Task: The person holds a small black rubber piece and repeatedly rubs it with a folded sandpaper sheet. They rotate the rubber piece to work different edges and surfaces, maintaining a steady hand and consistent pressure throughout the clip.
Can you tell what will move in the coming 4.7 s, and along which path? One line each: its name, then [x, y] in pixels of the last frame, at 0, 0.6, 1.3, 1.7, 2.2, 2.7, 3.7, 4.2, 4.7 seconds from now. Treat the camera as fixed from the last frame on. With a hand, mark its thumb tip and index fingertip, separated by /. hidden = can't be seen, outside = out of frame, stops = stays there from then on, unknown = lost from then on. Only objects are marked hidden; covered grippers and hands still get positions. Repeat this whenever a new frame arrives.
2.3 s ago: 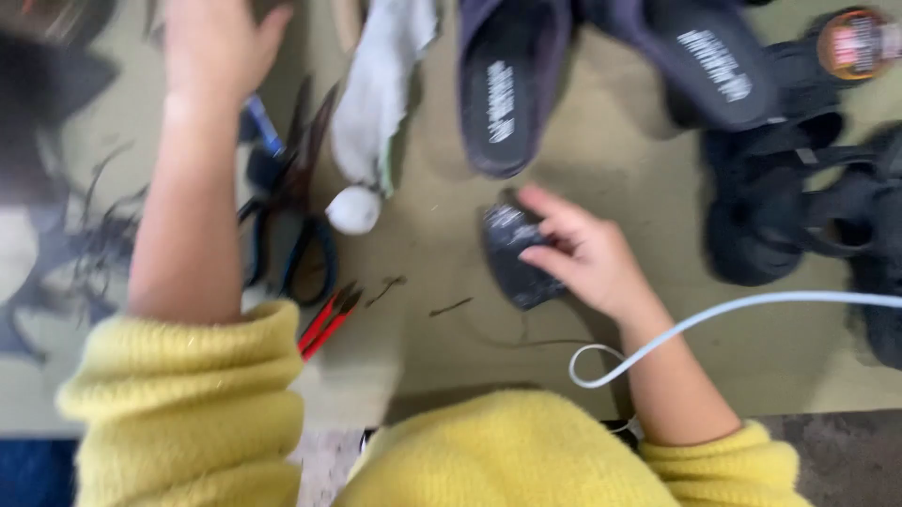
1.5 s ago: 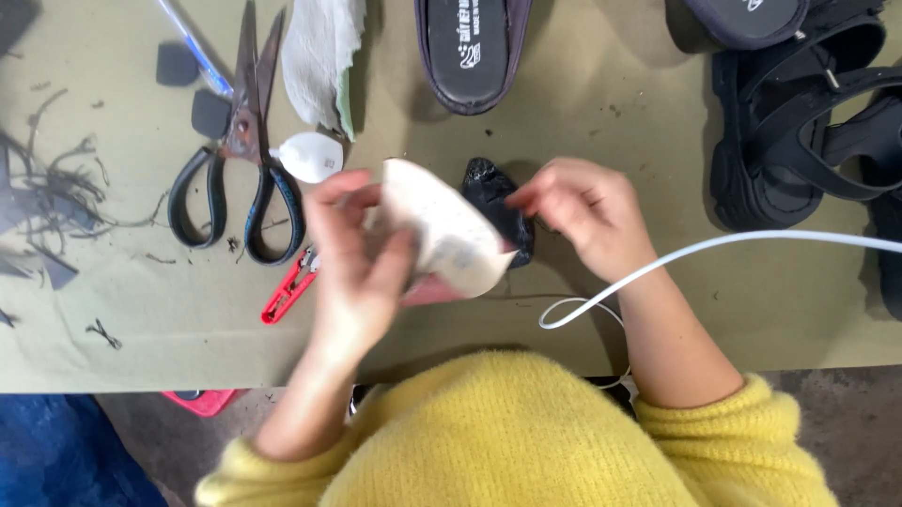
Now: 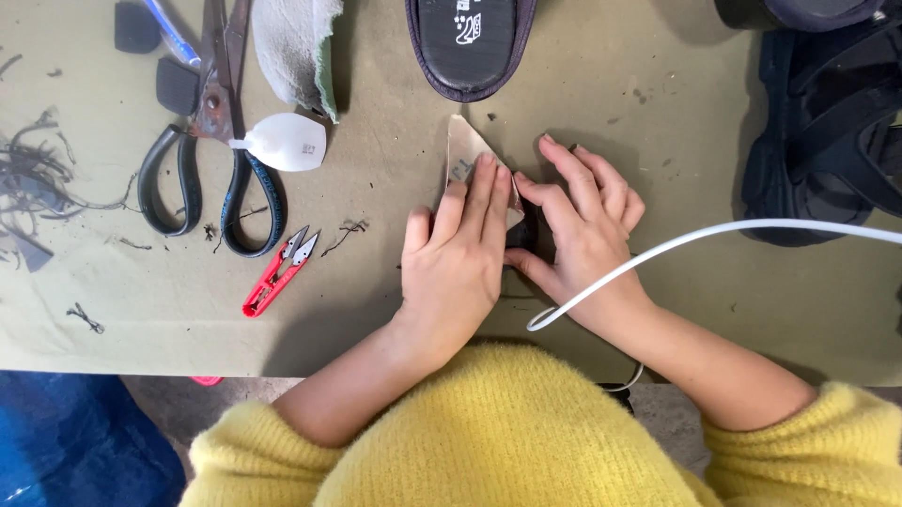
black rubber piece: [516, 230] [514, 228] [501, 229] [479, 213] [479, 226] [502, 211] [491, 200] [489, 196] [483, 223]
folded reddish sandpaper sheet: [476, 176] [487, 169] [471, 175] [452, 146] [431, 195] [477, 204] [474, 216] [435, 184] [453, 161]
left hand: [490, 226]/[501, 170] [484, 202]/[504, 162] [458, 214]/[457, 196] [435, 165]/[418, 170] [405, 182]/[427, 182] [484, 209]/[461, 189] [471, 211]/[459, 215] [421, 161]/[435, 154] [425, 157]/[457, 141]
right hand: [509, 258]/[519, 187] [500, 258]/[535, 185] [494, 263]/[532, 187] [487, 235]/[499, 183] [501, 237]/[512, 175] [483, 253]/[487, 179] [480, 236]/[486, 180] [496, 215]/[500, 184] [503, 202]/[521, 168]

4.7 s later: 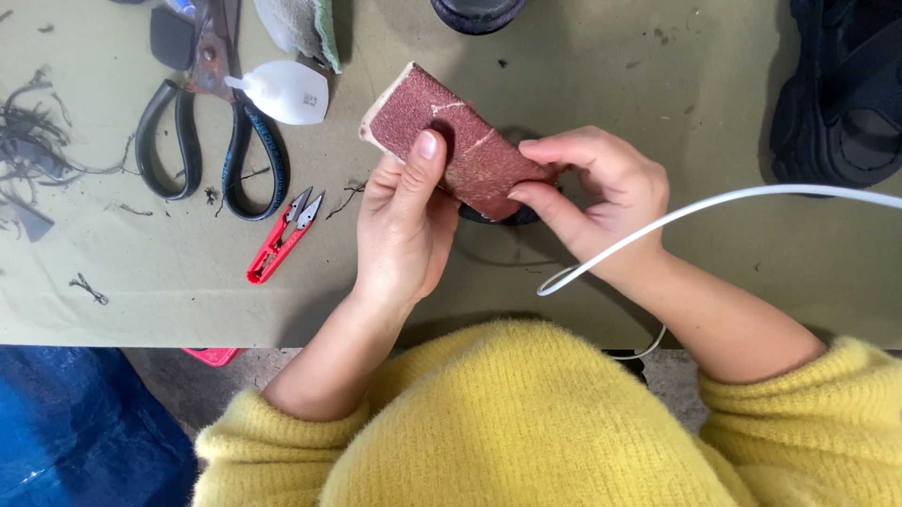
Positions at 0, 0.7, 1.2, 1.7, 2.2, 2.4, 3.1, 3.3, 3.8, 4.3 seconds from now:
black rubber piece: [490, 210] [490, 210] [490, 210] [490, 210] [490, 210] [490, 210] [481, 186] [485, 185] [555, 208] [567, 223]
folded reddish sandpaper sheet: [458, 144] [506, 185] [513, 214] [547, 218] [540, 170] [525, 185] [363, 202] [395, 211] [481, 192] [487, 189]
left hand: [428, 139]/[462, 121] [546, 230]/[494, 110] [532, 294]/[503, 172] [520, 220]/[506, 157] [511, 234]/[511, 216] [510, 232]/[513, 225] [356, 171]/[344, 188] [396, 185]/[390, 196] [482, 168]/[465, 181] [489, 166]/[478, 176]
right hand: [512, 187]/[531, 150] [534, 209]/[567, 98] [554, 219]/[526, 160] [653, 224]/[550, 132] [564, 187]/[570, 129] [552, 210]/[559, 139] [506, 212]/[537, 128] [498, 221]/[540, 161] [572, 210]/[563, 192] [577, 237]/[552, 200]

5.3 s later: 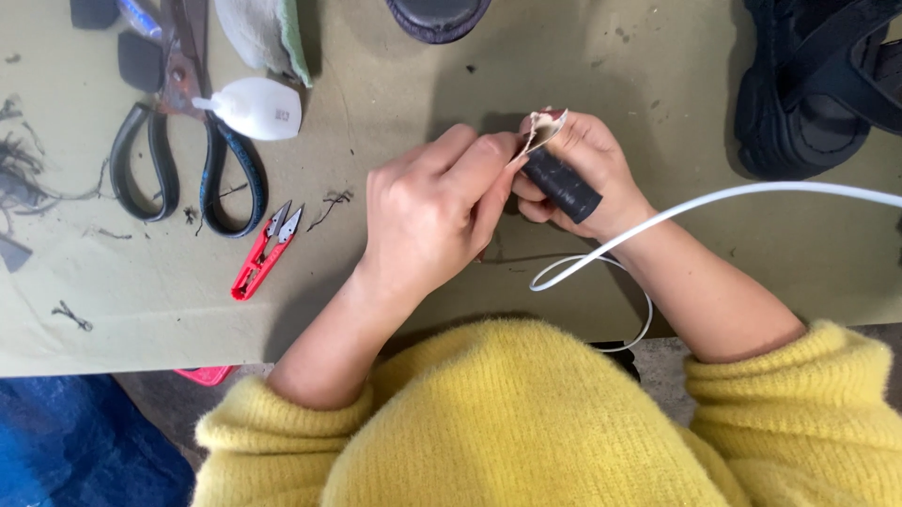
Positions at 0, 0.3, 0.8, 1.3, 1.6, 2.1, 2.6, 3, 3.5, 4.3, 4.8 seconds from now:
black rubber piece: [561, 184] [553, 197] [581, 170] [570, 181] [578, 184] [584, 188] [533, 192] [516, 167] [514, 152] [481, 162] [476, 167]
folded reddish sandpaper sheet: [524, 148] [542, 137] [529, 184] [509, 158] [505, 180] [492, 176] [509, 144] [473, 198] [474, 190] [447, 197] [431, 170]
left hand: [509, 152]/[506, 151] [516, 144]/[524, 136] [503, 198]/[514, 195] [503, 168]/[486, 180] [496, 190]/[491, 188] [478, 176]/[485, 170] [497, 155]/[495, 145] [476, 168]/[452, 192] [479, 160]/[444, 186] [441, 169]/[411, 193] [422, 139]/[387, 177]
right hand: [543, 124]/[526, 148] [536, 142]/[522, 160] [578, 101]/[560, 141] [564, 111]/[545, 148] [571, 115]/[549, 150] [580, 128]/[562, 168] [572, 140]/[553, 162] [513, 208]/[522, 106] [503, 186]/[520, 134] [483, 170]/[494, 163] [485, 173]/[497, 169]

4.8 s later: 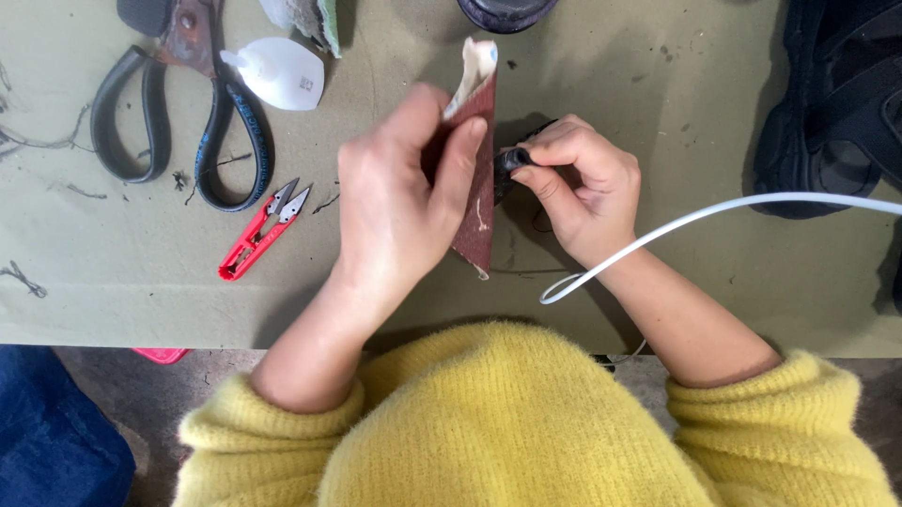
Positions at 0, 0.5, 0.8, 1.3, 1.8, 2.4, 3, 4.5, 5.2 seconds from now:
black rubber piece: [512, 161] [522, 158] [517, 157] [533, 179] [566, 200] [600, 236] [622, 216] [590, 190] [574, 159]
folded reddish sandpaper sheet: [475, 158] [498, 170] [480, 170] [427, 191] [529, 132] [643, 196] [552, 199] [534, 217] [476, 176]
left hand: [470, 125]/[429, 159] [491, 138]/[471, 157] [472, 136]/[438, 171] [428, 161]/[405, 186] [498, 131]/[510, 125] [586, 143]/[612, 164] [523, 178]/[528, 187] [535, 197]/[536, 186] [478, 143]/[447, 167]
right hand: [516, 168]/[528, 165] [522, 166]/[529, 164] [519, 167]/[532, 166] [568, 168]/[602, 119] [589, 165]/[565, 178] [608, 188]/[597, 200] [654, 144]/[623, 173] [551, 291]/[561, 129] [558, 157]/[546, 140]

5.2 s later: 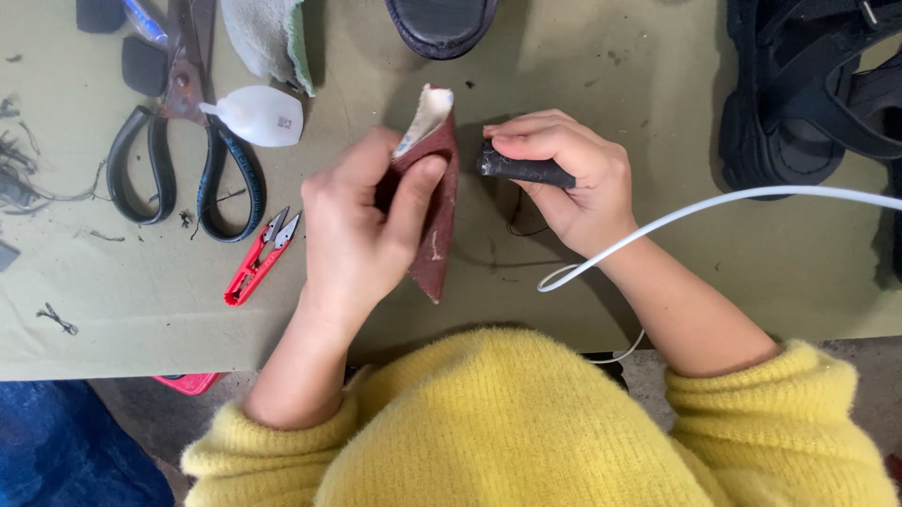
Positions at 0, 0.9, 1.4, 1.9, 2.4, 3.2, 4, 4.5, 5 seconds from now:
black rubber piece: [524, 166] [523, 175] [535, 160] [548, 141] [543, 140] [559, 122] [532, 144] [514, 147] [510, 148]
folded reddish sandpaper sheet: [433, 190] [492, 130] [498, 118] [515, 119] [488, 135] [509, 135] [442, 145] [449, 166] [438, 168]
left hand: [430, 160]/[406, 184] [479, 143]/[468, 162] [490, 125]/[476, 142] [496, 132]/[487, 151] [479, 153]/[470, 166] [504, 125]/[484, 150] [433, 110]/[411, 138] [442, 140]/[416, 172] [432, 140]/[403, 171]
right hand: [509, 165]/[497, 151] [491, 160]/[491, 160] [499, 152]/[508, 143] [511, 140]/[521, 123] [510, 137]/[523, 122] [527, 121]/[542, 123] [500, 147]/[510, 125] [491, 171]/[509, 127] [477, 177]/[494, 117]

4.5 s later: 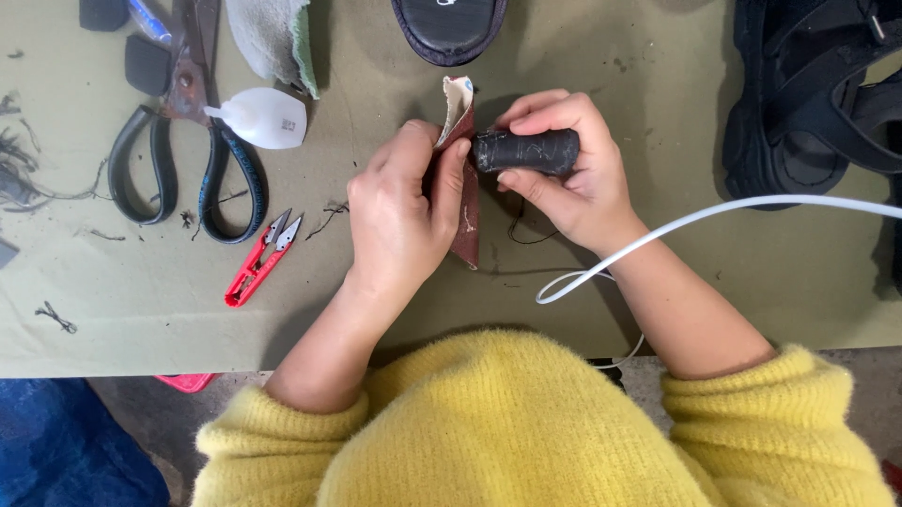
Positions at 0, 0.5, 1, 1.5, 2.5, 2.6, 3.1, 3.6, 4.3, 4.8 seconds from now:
black rubber piece: [526, 151] [521, 152] [524, 171] [516, 193] [568, 135] [561, 127] [561, 134] [556, 138] [564, 128] [554, 150]
folded reddish sandpaper sheet: [459, 169] [448, 171] [467, 170] [469, 182] [523, 118] [521, 157] [510, 175] [506, 168] [419, 166] [443, 160]
left hand: [453, 142]/[426, 175] [443, 143]/[412, 173] [468, 163]/[451, 181] [474, 183]/[451, 203] [512, 132]/[489, 158] [508, 174]/[488, 205] [505, 172]/[490, 191] [500, 151]/[477, 176] [413, 136]/[396, 170] [433, 149]/[469, 116]
right hand: [501, 175]/[522, 131] [487, 180]/[505, 120] [489, 174]/[502, 156] [490, 195]/[497, 188] [540, 132]/[567, 130] [547, 120]/[571, 121] [563, 117]/[579, 126] [560, 119]/[582, 132] [542, 154]/[581, 106] [523, 184]/[569, 129]

